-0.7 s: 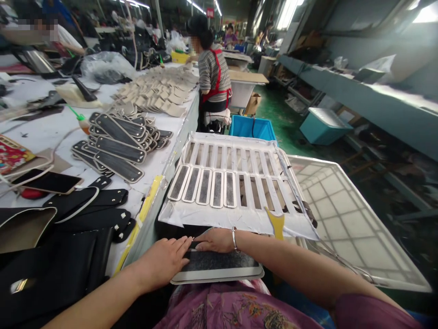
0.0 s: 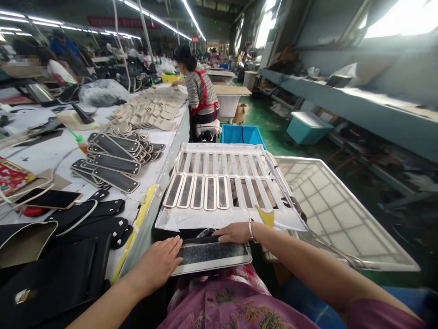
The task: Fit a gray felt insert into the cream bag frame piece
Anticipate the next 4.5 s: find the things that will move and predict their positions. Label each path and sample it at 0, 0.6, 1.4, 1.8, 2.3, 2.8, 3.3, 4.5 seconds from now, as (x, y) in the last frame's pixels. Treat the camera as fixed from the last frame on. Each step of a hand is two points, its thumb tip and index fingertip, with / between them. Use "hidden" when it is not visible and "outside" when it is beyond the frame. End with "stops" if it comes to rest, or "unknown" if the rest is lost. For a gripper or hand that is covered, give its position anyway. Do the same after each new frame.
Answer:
left hand: (181, 258)/(185, 243) (184, 259)/(185, 245) (240, 278)/(230, 235) (243, 266)/(233, 236) (239, 239)/(232, 248) (242, 268)/(240, 266) (236, 258)/(236, 263) (198, 263)/(194, 268)
right hand: (220, 241)/(211, 237) (191, 249)/(187, 243) (237, 226)/(233, 236) (241, 231)/(236, 231) (242, 241)/(236, 242) (250, 266)/(247, 267) (249, 260)/(246, 260) (224, 281)/(215, 265)

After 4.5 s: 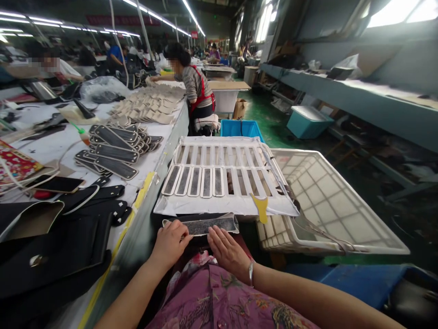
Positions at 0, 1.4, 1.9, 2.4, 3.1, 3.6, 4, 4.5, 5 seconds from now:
black bag with cream-edged gray felt panel: (201, 227) (198, 232) (198, 230) (198, 227) (207, 222) (208, 218) (207, 217) (205, 220) (204, 222)
yellow plastic scraper: (261, 207) (261, 207) (263, 205) (266, 199) (253, 226) (242, 220) (242, 218) (238, 216) (238, 214)
left hand: (190, 235)/(187, 239) (175, 235)/(166, 220) unknown
right hand: (214, 252)/(207, 238) (212, 260)/(208, 231) (260, 214)/(265, 206) (261, 204)/(258, 207) (256, 218)/(262, 226) (238, 205)/(242, 213) (230, 201)/(236, 209) (225, 203)/(232, 209) (223, 204)/(230, 209)

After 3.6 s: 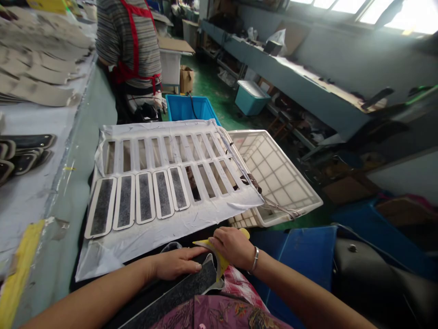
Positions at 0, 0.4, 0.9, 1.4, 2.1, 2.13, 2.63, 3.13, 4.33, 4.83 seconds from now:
black bag with cream-edged gray felt panel: (171, 296) (169, 290) (167, 295) (165, 298) (165, 299) (165, 299) (163, 305) (154, 313) (158, 328) outside
yellow plastic scraper: (219, 250) (217, 248) (211, 248) (211, 244) (215, 249) (215, 249) (216, 256) (219, 265) (215, 269) (241, 240)
left hand: (202, 269)/(217, 248) (197, 272)/(219, 255) (194, 281)/(212, 264) (194, 253)/(203, 262) (198, 252)/(204, 268) (198, 253)/(205, 267) (199, 259)/(209, 265) (203, 268)/(213, 261) (199, 279)/(207, 277) (208, 289)/(208, 273)
right hand: (211, 238)/(218, 243) (200, 237)/(210, 241) (193, 244)/(205, 243) (191, 247)/(201, 244) (194, 249)/(205, 248) (193, 249)/(205, 248) (195, 251)/(206, 252) (198, 255)/(208, 260) (210, 232)/(199, 262) (239, 219)/(229, 239)

